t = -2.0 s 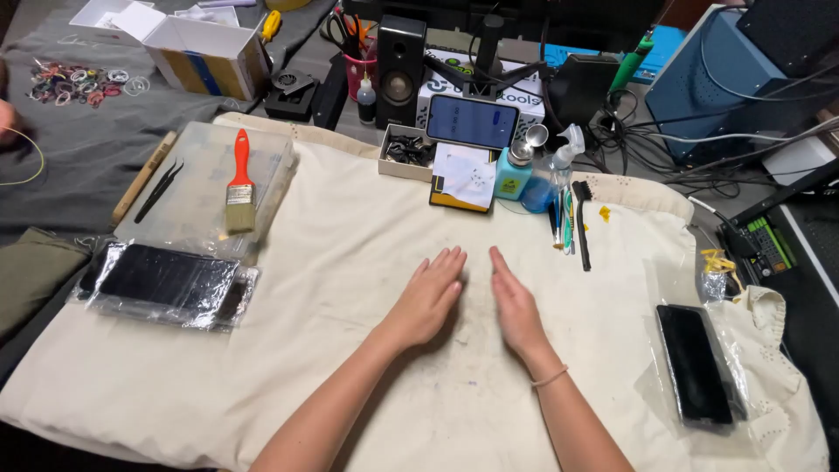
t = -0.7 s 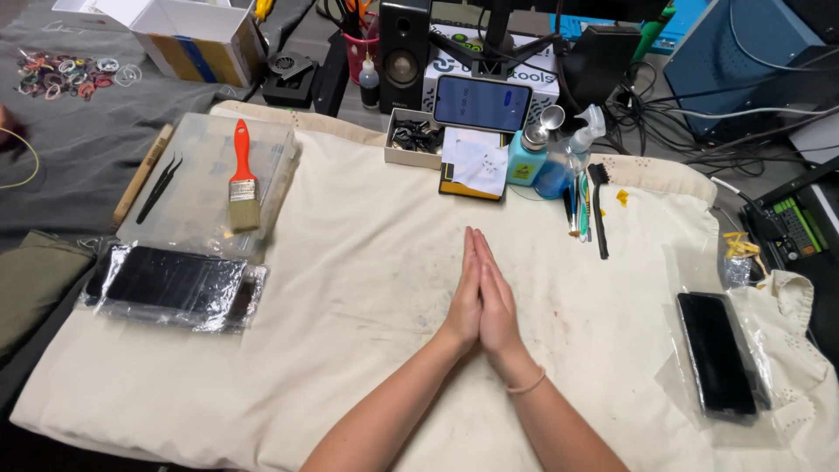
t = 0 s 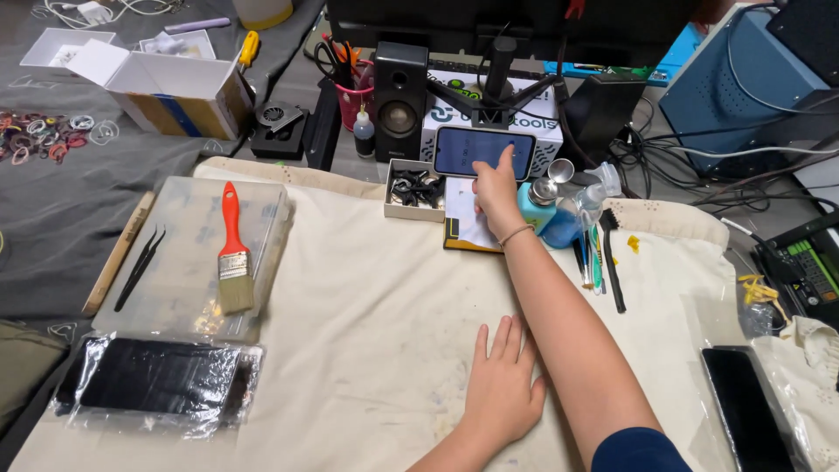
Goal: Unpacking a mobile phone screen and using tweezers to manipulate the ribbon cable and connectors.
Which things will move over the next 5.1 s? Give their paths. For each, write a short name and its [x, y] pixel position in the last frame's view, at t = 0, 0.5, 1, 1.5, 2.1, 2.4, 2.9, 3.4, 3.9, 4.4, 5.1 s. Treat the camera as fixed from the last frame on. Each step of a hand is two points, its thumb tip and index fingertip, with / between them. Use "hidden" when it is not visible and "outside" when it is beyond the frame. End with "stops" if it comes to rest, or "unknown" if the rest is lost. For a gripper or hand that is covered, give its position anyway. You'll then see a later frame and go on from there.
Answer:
right hand: [481, 165]/[516, 146] [470, 161]/[516, 152] [491, 167]/[524, 169] [472, 178]/[512, 173] [486, 175]/[529, 174] [486, 181]/[526, 178] [480, 177]/[523, 168] [476, 181]/[511, 163] [484, 180]/[525, 174] [477, 188]/[477, 163] [475, 189]/[472, 163]

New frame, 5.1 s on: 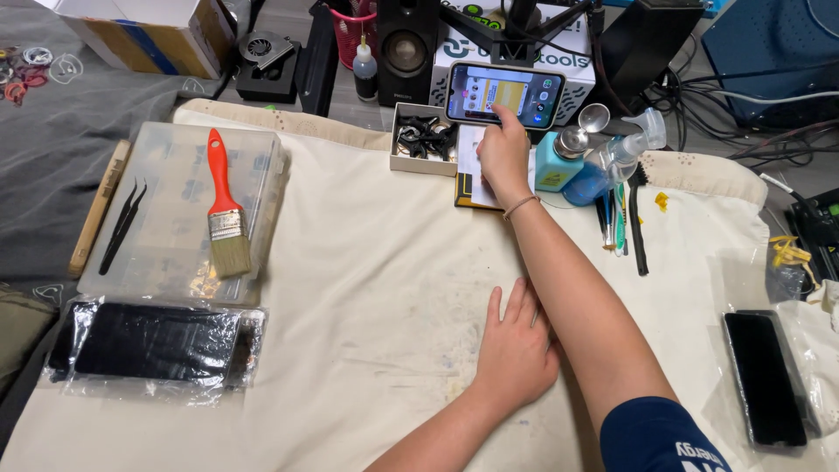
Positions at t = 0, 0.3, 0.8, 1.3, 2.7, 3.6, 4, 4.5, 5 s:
phone screen with ribbon cable: [764, 380] [764, 380] [764, 380] [764, 380] [768, 348] [653, 300] [607, 324] [622, 309] [626, 305]
clear plastic sleeve: [760, 364] [760, 364] [760, 364] [760, 364] [762, 330] [647, 309] [594, 326] [593, 302] [598, 301]
left hand: [554, 339]/[552, 296] [553, 340]/[551, 299] [555, 342]/[550, 298] [556, 343]/[552, 298] [547, 339]/[531, 290] [580, 364]/[562, 304] [524, 338]/[526, 313] [501, 313]/[495, 281] [494, 290]/[488, 286]
right hand: [497, 135]/[493, 104] [502, 140]/[508, 95] [496, 139]/[497, 95] [489, 136]/[491, 93] [665, 318]/[727, 295] [696, 302]/[685, 303] [647, 310]/[659, 298] [663, 313]/[673, 308] [693, 306]/[681, 306]

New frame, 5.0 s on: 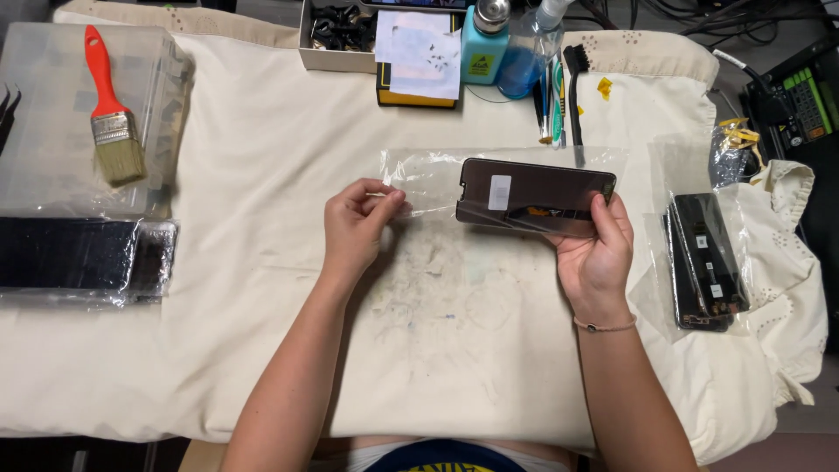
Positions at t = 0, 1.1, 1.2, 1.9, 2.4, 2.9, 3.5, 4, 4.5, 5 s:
phone screen with ribbon cable: [536, 199] [535, 207] [534, 209] [534, 217] [502, 214] [497, 213] [475, 193] [433, 196] [430, 194] [423, 191]
clear plastic sleeve: [501, 194] [500, 205] [504, 206] [509, 209] [500, 212] [504, 213] [513, 201] [515, 190] [568, 179] [687, 166]
left hand: [400, 195]/[394, 192] [419, 219]/[423, 225] [406, 209]/[424, 210] [388, 197]/[413, 173] [406, 240]/[413, 207] [391, 245]/[427, 216] [398, 218]/[408, 182] [382, 204]/[381, 171] [379, 196]/[382, 166] [367, 194]/[378, 175]
right hand: [603, 193]/[591, 194] [609, 195]/[596, 195] [607, 196]/[594, 197] [611, 201]/[596, 204] [587, 199]/[568, 194] [579, 205]/[579, 196] [594, 197]/[584, 191] [597, 192]/[612, 180] [631, 198]/[630, 174] [724, 212]/[764, 214]

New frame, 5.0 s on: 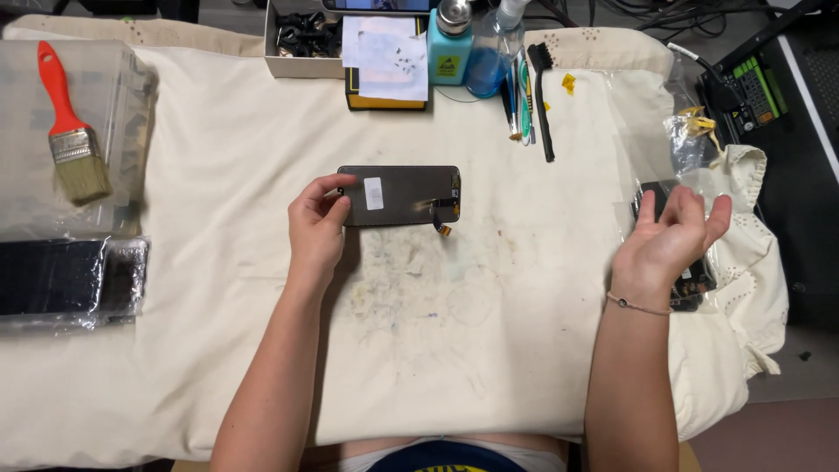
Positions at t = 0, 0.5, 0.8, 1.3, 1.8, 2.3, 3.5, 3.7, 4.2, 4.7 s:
phone screen with ribbon cable: [399, 195] [403, 194] [414, 230] [430, 269] [434, 267] stops
clear plastic sleeve: [652, 157] [666, 161] [632, 147] stops
black straight tweezers: hidden hidden hidden [508, 103] [516, 117] [415, 195] [403, 178] [405, 179] [406, 180] [386, 174]
black straight tweezers: hidden hidden hidden hidden hidden hidden [529, 109] [529, 109] [526, 109] [549, 121]
left hand: [343, 201]/[353, 182] [343, 200]/[332, 163] [366, 211]/[368, 206] [410, 282]/[393, 298] [426, 309]/[424, 230] [398, 223]/[388, 191] [384, 211]/[388, 209] [384, 211]/[388, 209] [384, 212]/[388, 208] [376, 210]/[380, 202]
right hand: [688, 199]/[726, 198] [732, 216]/[766, 226] [675, 191]/[795, 222] [523, 149]/[529, 135] [539, 125]/[537, 123] [452, 177]/[445, 174] [530, 149]/[531, 148] [535, 147]/[540, 143] [541, 141]/[542, 142] [579, 116]/[577, 121]

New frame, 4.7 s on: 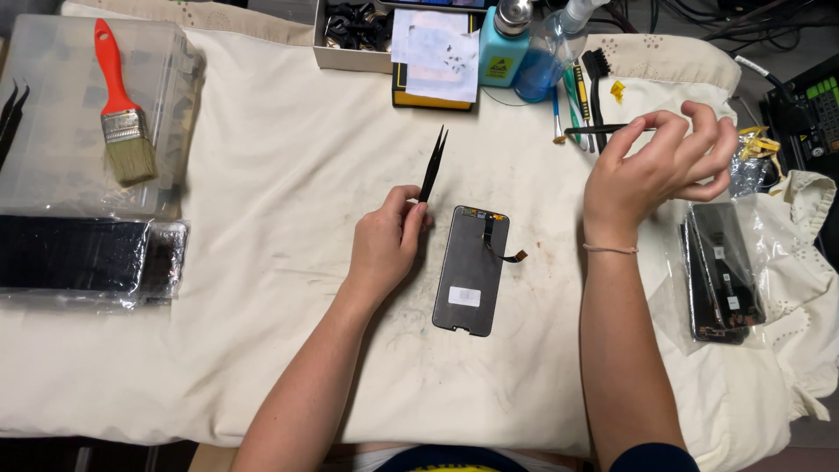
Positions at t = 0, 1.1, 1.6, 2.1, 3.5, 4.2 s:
black straight tweezers: [431, 172] [439, 173] [371, 175] [350, 196] [461, 249] [460, 254]
black straight tweezers: [610, 128] [611, 138] [552, 191] [469, 245] [555, 265] [537, 266]
left hand: [418, 207]/[422, 199] [426, 211]/[431, 195] [398, 205]/[396, 207] [444, 233]/[388, 218] [455, 260]/[476, 246] [447, 259]/[469, 252]
right hand: [644, 126]/[640, 131] [574, 125]/[636, 99] [534, 198]/[501, 124] [468, 262]/[393, 197] [544, 277]/[528, 253] [518, 275]/[500, 262]

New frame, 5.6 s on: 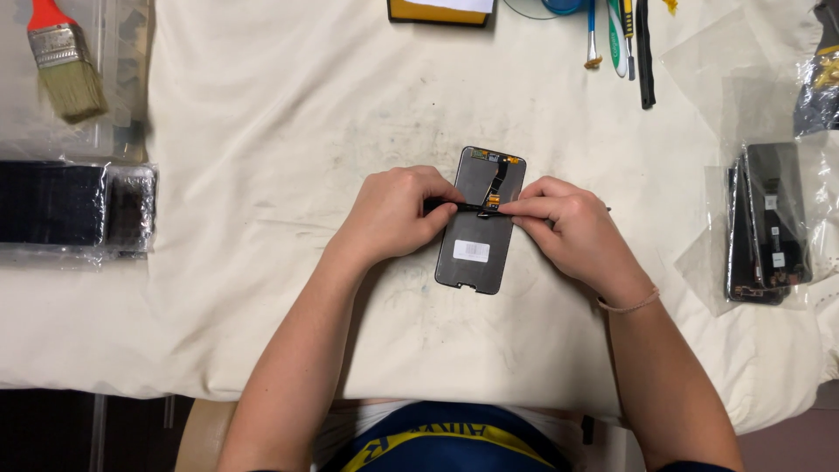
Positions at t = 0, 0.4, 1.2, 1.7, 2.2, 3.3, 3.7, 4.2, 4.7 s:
black straight tweezers: [452, 206] [455, 206] [459, 208] [458, 206] [442, 208] [468, 207] [472, 206] [463, 202] [461, 203]
black straight tweezers: [540, 212] [538, 214] [589, 187] [625, 164] [608, 176] [554, 212] [557, 213] [552, 217] [562, 200]
left hand: [452, 210]/[462, 201] [449, 209]/[457, 206] [443, 211]/[453, 203] [449, 208]/[463, 206] [465, 210]/[466, 209] [465, 208]/[472, 204] [467, 205]/[475, 202] stops
right hand: [518, 216]/[504, 211] [516, 218]/[502, 209] [593, 162]/[584, 144] [589, 144]/[560, 141] [554, 161]/[545, 152] [506, 198]/[511, 193] [509, 199]/[510, 196] [507, 198]/[505, 195] [510, 203]/[514, 185]

